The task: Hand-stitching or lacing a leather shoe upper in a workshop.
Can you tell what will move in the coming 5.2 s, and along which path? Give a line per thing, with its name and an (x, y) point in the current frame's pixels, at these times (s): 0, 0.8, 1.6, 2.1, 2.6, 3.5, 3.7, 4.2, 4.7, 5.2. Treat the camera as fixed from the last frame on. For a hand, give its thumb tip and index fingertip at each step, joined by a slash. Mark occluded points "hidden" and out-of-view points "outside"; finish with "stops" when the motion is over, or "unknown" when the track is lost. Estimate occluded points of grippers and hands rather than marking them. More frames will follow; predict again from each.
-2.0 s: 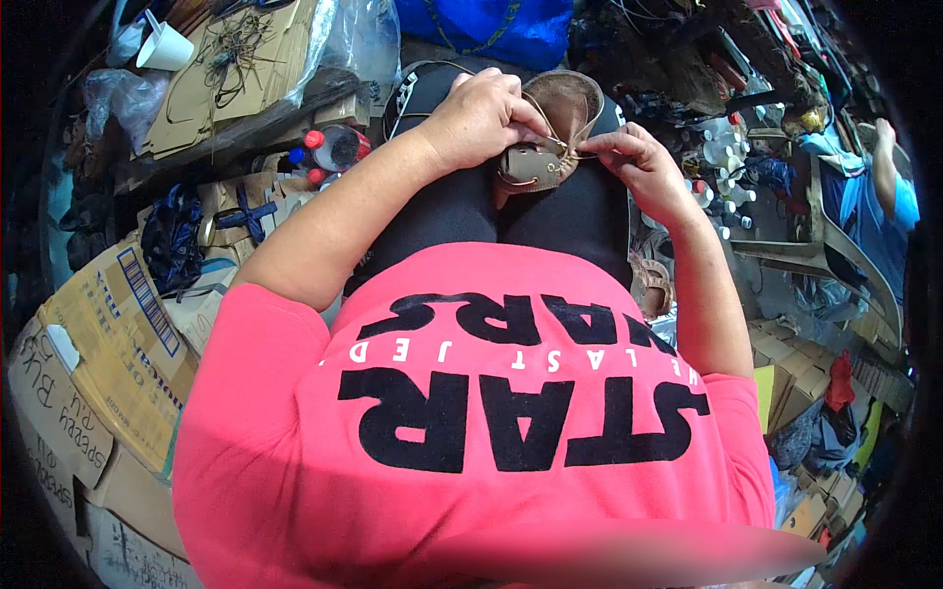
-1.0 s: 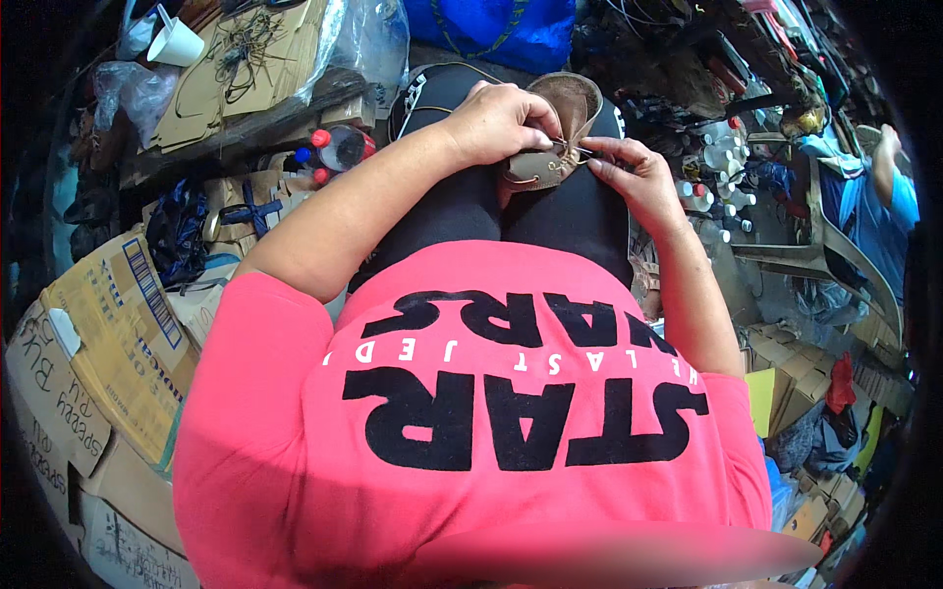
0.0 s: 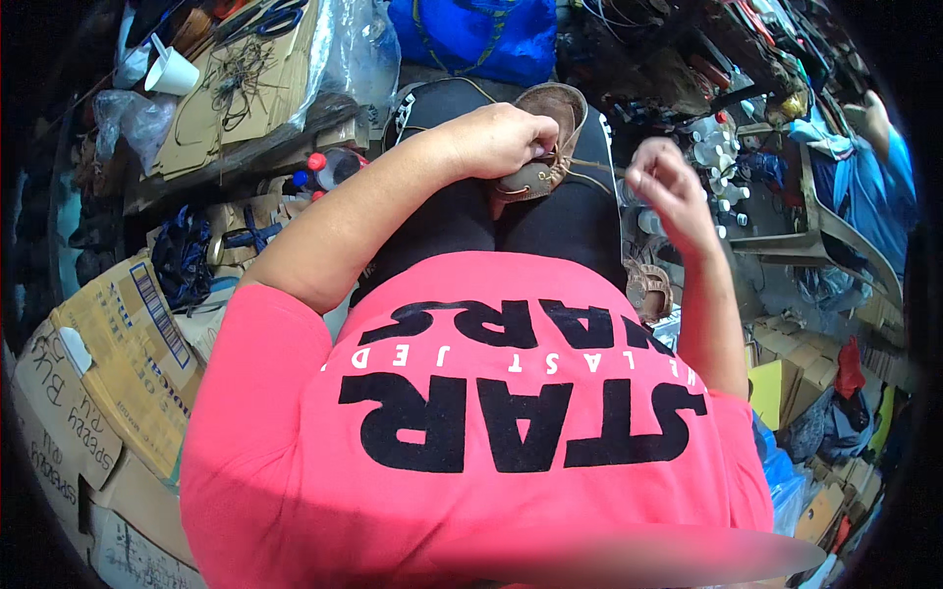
tan stitching thread with needles: (572, 162) (556, 157) (557, 159) (560, 155) (552, 154) (556, 158) (554, 158) (544, 158) (556, 156) (553, 154)
left hand: (541, 152)/(540, 146) (446, 130)/(451, 126) (122, 71)/(115, 65) (485, 155)/(500, 123) (285, 101)/(283, 97) (553, 153)/(554, 147) (545, 154)/(555, 150) (542, 147)/(558, 127) (417, 124)/(397, 127) (399, 40)/(384, 76)
right hand: (627, 175)/(634, 176) (636, 172)/(631, 168) (751, 250)/(751, 240) (600, 187)/(599, 166) (685, 205)/(684, 191) (581, 170)/(576, 158) (581, 175)/(574, 166) (563, 164)/(566, 159) (599, 163)/(612, 164) (673, 148)/(665, 184)

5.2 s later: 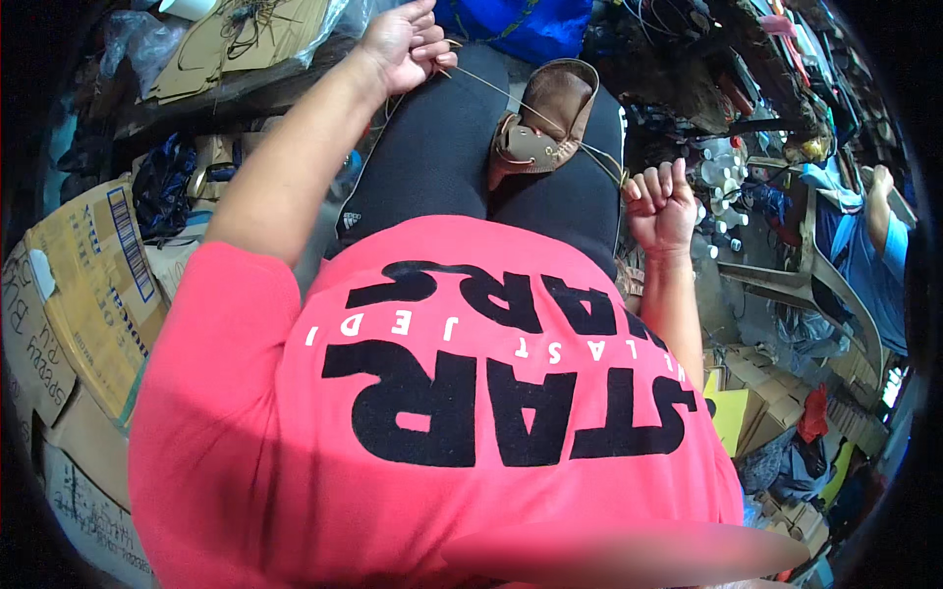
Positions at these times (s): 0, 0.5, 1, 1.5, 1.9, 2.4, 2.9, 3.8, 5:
tan stitching thread with needles: (563, 134) (575, 141) (587, 153) (578, 142) (579, 141) (578, 143) (583, 143) (564, 134) (570, 137)
left hand: outside/(404, 24) (571, 94)/(574, 58) (588, 124)/(593, 82) (571, 115)/(587, 112) (573, 115)/(592, 115) (567, 118)/(590, 120) (562, 126)/(593, 113) (519, 113)/(544, 105) (536, 122)/(551, 118)
right hand: (686, 157)/(671, 189) (652, 165)/(652, 154) (615, 186)/(628, 195) (605, 160)/(598, 145) (604, 157)/(599, 144) (601, 159)/(594, 144) (597, 153)/(587, 138) (588, 167)/(580, 137) (608, 157)/(586, 136)

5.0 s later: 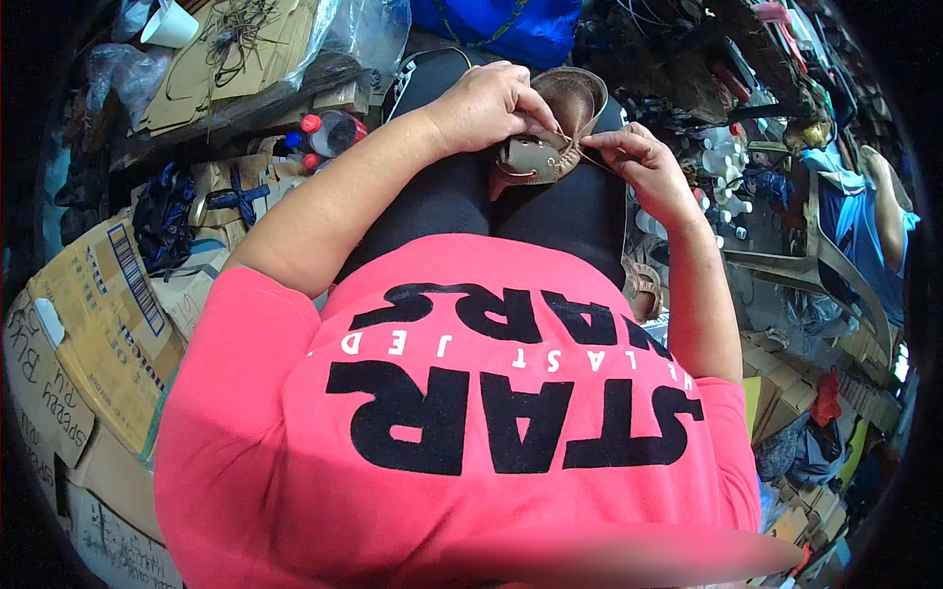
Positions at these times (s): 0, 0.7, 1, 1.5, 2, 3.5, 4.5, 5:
left hand: (535, 130)/(551, 124) (546, 133)/(560, 127) (539, 135)/(560, 132) (550, 135)/(553, 120) (540, 131)/(541, 124) (460, 135)/(465, 128) (363, 70)/(359, 82) (557, 125)/(575, 76)
right hand: (610, 160)/(586, 141) (604, 158)/(583, 137) (599, 160)/(582, 139) (582, 143)/(579, 129) (599, 159)/(606, 157) (617, 186)/(607, 173) (658, 181)/(662, 192) (623, 144)/(618, 134)

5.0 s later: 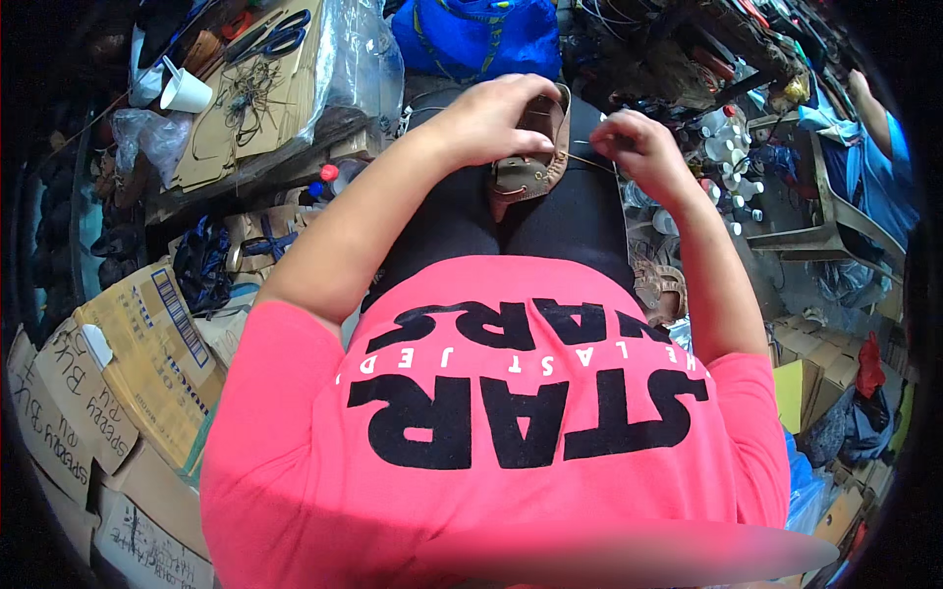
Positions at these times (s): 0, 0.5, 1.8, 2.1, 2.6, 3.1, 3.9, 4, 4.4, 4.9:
tan stitching thread with needles: (576, 155) (567, 154) (557, 151) (556, 148) (565, 148) (572, 162) (567, 175) (570, 180) (572, 176) (564, 169)
left hand: (541, 141)/(549, 92) (556, 153)/(556, 141) (423, 107)/(411, 126) (405, 44)/(404, 87) (383, 74)/(393, 84) (517, 189)/(523, 154) (573, 151)/(575, 116) (573, 153)/(573, 118) (559, 146)/(566, 124) (544, 150)/(567, 147)
right hand: (610, 147)/(602, 138) (584, 157)/(578, 149) (606, 139)/(609, 140) (667, 114)/(661, 138) (668, 195)/(668, 172) (578, 131)/(598, 121) (569, 178)/(581, 187) (579, 191)/(600, 202) (598, 187)/(589, 176) (587, 176)/(580, 164)

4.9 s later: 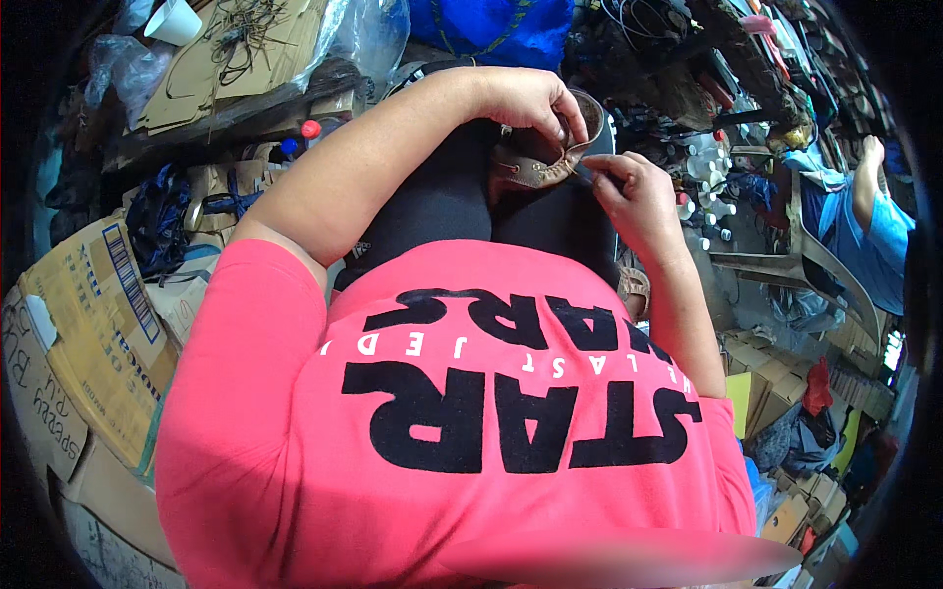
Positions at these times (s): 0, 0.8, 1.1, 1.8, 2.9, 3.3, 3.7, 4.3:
left hand: (556, 143)/(577, 143) (558, 134)/(581, 124) (512, 113)/(539, 113) (518, 144)/(526, 139) (534, 135)/(546, 135) (530, 137)/(546, 143) stops

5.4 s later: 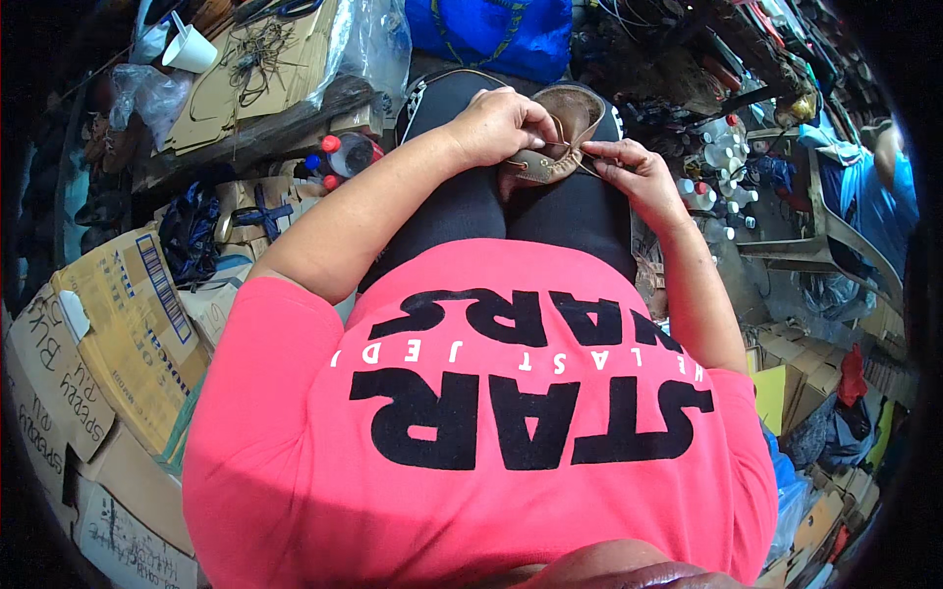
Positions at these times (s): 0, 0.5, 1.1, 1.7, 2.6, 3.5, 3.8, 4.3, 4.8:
left hand: (534, 145)/(550, 138) (544, 140)/(561, 138) (549, 147)/(550, 134) (543, 141)/(539, 134) (548, 142)/(550, 135) (388, 33)/(392, 37) (487, 139)/(484, 143) (228, 58)/(218, 41) (367, 93)/(361, 106)
right hand: (598, 168)/(586, 148) (595, 160)/(579, 143) (581, 153)/(577, 140) (607, 170)/(613, 165) (660, 128)/(660, 121) (713, 110)/(700, 111) (638, 162)/(623, 166) (767, 266)/(773, 246) (674, 183)/(676, 198)

